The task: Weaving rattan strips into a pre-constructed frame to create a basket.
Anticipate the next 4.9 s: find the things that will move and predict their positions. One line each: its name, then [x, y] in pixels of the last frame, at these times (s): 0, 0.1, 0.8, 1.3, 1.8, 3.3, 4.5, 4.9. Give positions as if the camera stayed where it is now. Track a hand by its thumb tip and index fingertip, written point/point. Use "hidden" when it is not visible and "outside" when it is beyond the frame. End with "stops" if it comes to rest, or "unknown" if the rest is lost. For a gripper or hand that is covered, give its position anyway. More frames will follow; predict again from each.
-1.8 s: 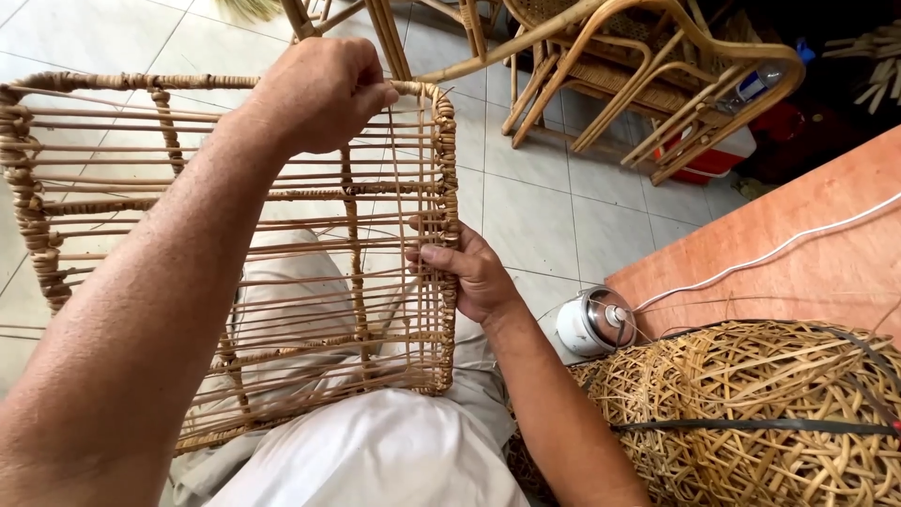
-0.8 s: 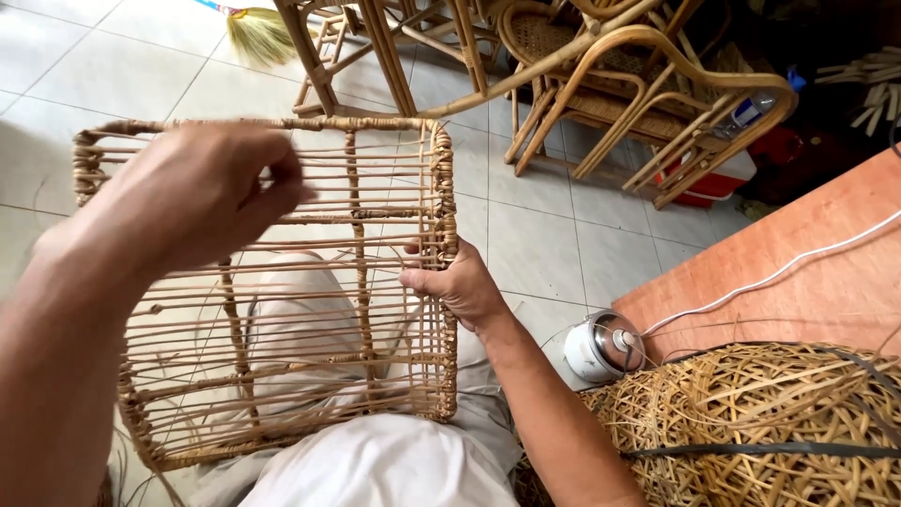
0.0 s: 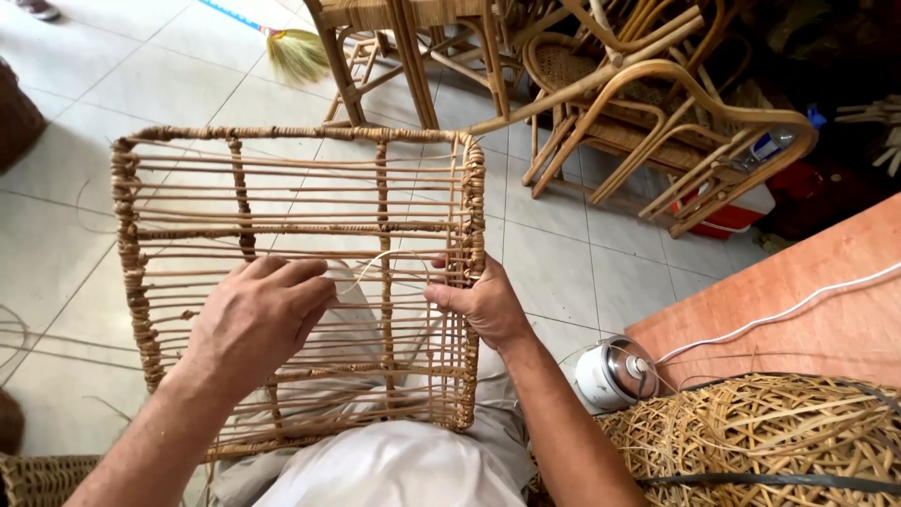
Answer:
thin pale rattan strip: [369, 263] [366, 265] [365, 264] [365, 267] [371, 258] [362, 241] [387, 261] [383, 243]
left hand: [329, 294]/[330, 294] [323, 295]/[320, 295] [315, 291]/[320, 292] [311, 315]/[328, 294] [329, 289]/[328, 290] [286, 195]/[300, 189] [342, 286]/[358, 280] [337, 267]/[340, 270]

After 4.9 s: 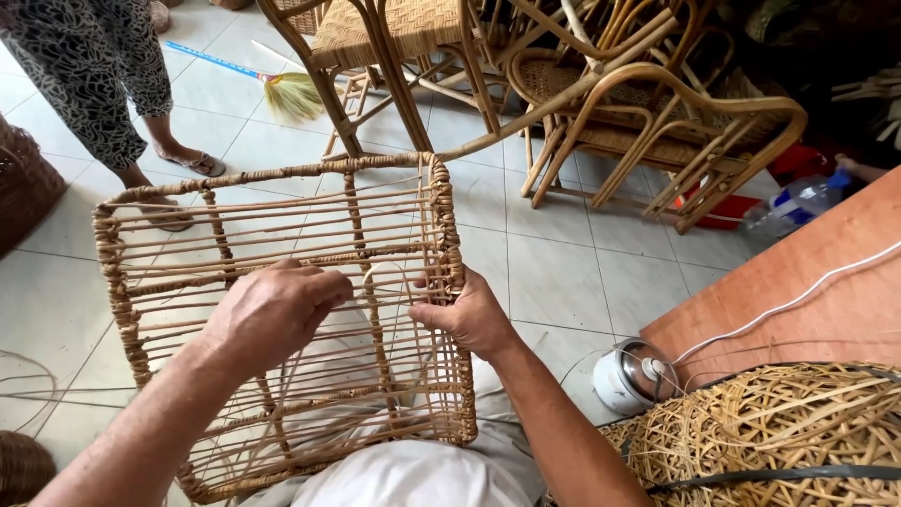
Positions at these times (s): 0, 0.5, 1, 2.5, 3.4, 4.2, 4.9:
rectangular rattan basket frame: [296, 318] [285, 319] [291, 324] [288, 322] [291, 324] [327, 314] [322, 319]
thin pale rattan strip: [373, 273] [369, 279] [352, 289] [351, 280] [369, 284] [399, 298] [390, 284]
left hand: [329, 301]/[333, 304] [310, 302]/[329, 286] [305, 279]/[317, 270] [293, 265]/[305, 261] [300, 266]/[319, 250] [359, 254]/[381, 242] [347, 232]/[355, 230]
right hand: [410, 313]/[423, 285] [405, 320]/[410, 291] [411, 316]/[415, 288] [413, 315]/[418, 286] [411, 320]/[425, 289] [442, 329]/[451, 301] [434, 333]/[446, 308]

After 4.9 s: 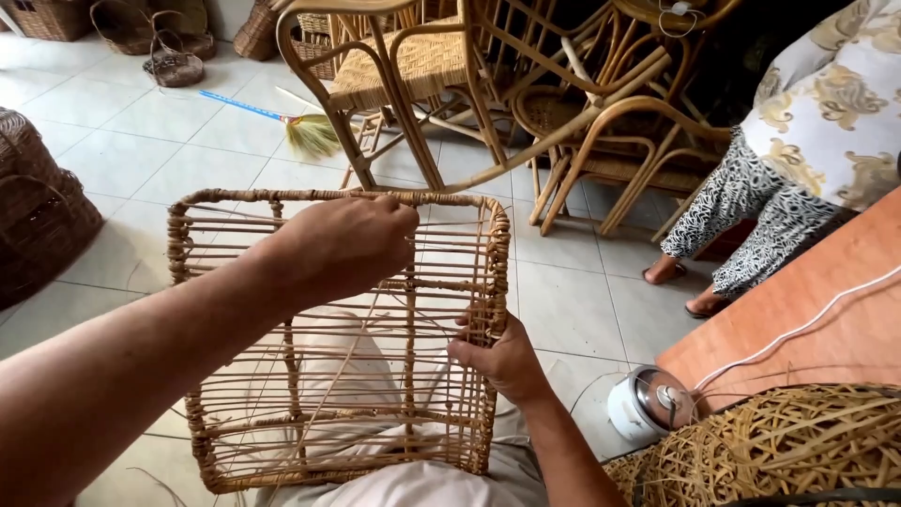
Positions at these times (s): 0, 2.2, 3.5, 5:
thin pale rattan strip: [408, 300] [384, 298] hidden [213, 252]
left hand: [368, 251]/[376, 250] [147, 298]/[170, 265] unknown

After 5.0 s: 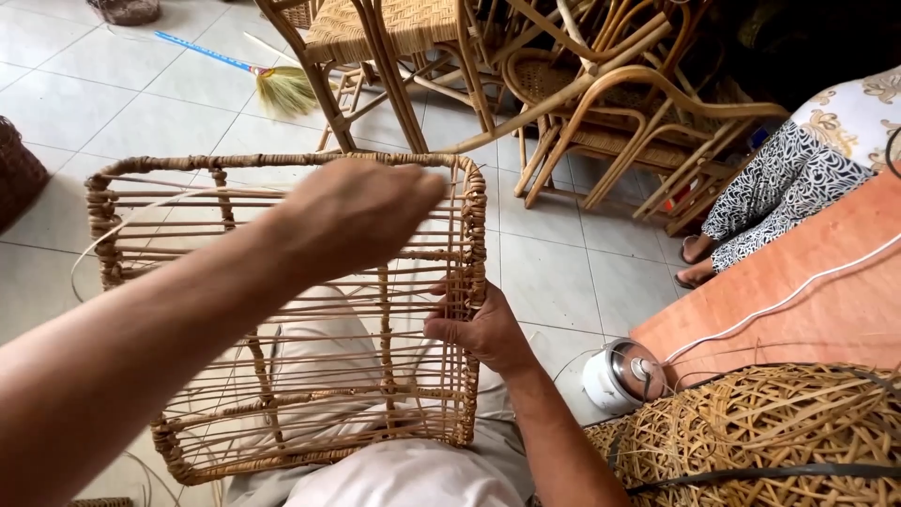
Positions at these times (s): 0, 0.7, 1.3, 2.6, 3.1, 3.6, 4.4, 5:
thin pale rattan strip: [148, 208] [146, 206] [414, 216] [455, 245] [439, 237] [450, 233] [445, 211] [451, 215]
left hand: [395, 203]/[404, 201] [408, 169]/[395, 172] [403, 171]/[393, 173] [461, 204]/[430, 204] [358, 192]/[380, 182] [447, 148]/[415, 147] [432, 137]/[417, 144] [436, 144]/[422, 149]
right hand: [425, 331]/[434, 293] [416, 308]/[491, 224] [433, 281]/[488, 196] [450, 301]/[500, 269] [448, 286]/[500, 224] [424, 306]/[506, 209] [453, 276]/[510, 198] [442, 280]/[476, 282]

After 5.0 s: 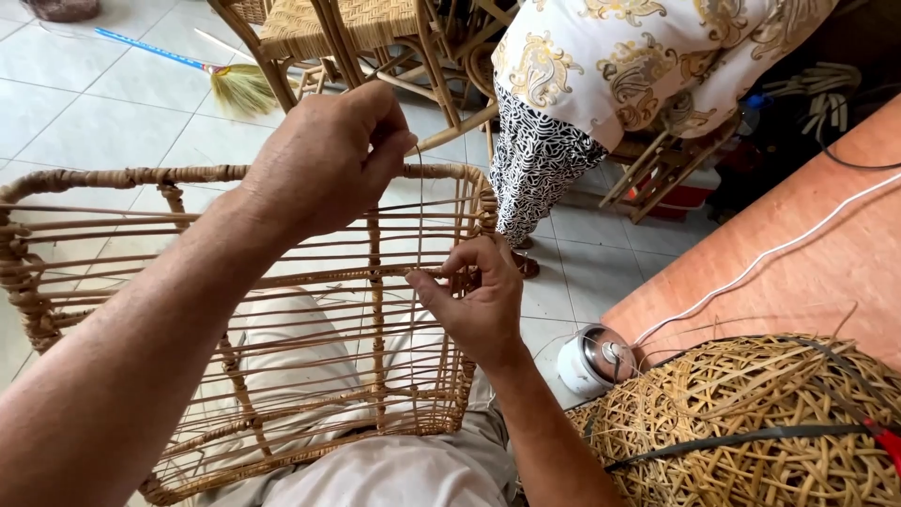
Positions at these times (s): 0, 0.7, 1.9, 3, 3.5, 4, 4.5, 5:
rectangular rattan basket frame: [275, 324] [274, 320] [290, 314] [272, 325] stops
thin pale rattan strip: [421, 211] [379, 267] [364, 261] [378, 258] [377, 261] [359, 265] [381, 245] [394, 228]
left hand: [403, 140]/[388, 145] [305, 310]/[315, 296] [287, 247]/[299, 235] [319, 280]/[328, 261] [308, 264]/[324, 253] [303, 245]/[295, 244] [337, 202]/[352, 199] [354, 172]/[340, 165]
right hand: [415, 278]/[449, 278] [416, 272]/[456, 269] [415, 274]/[460, 260] [405, 280]/[488, 216] [404, 283]/[481, 221] [400, 284]/[480, 222] [399, 282]/[481, 222] [403, 282]/[490, 221]

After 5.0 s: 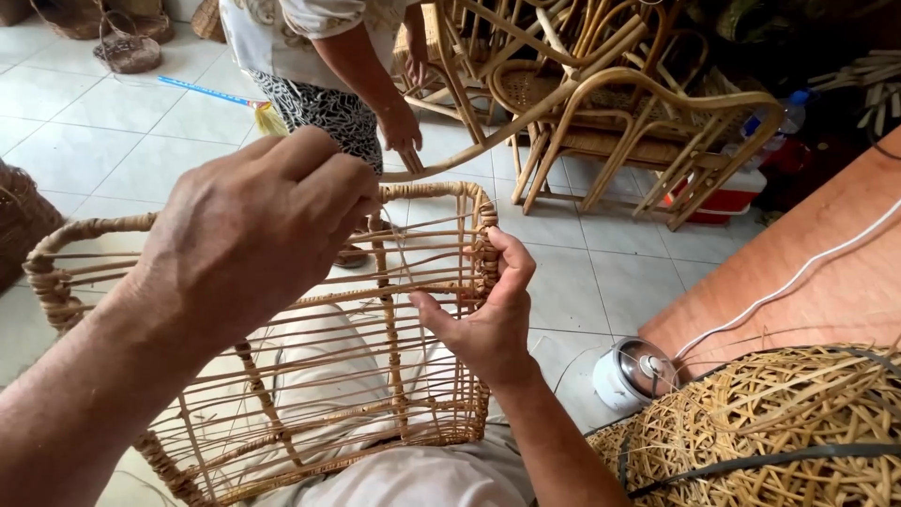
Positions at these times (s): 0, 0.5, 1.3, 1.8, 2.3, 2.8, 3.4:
left hand: [359, 196]/[345, 190] [371, 246]/[361, 248] [358, 259]/[364, 249] [312, 253]/[372, 239] [353, 216]/[332, 228] [326, 228]/[340, 201] [365, 226]/[381, 210]

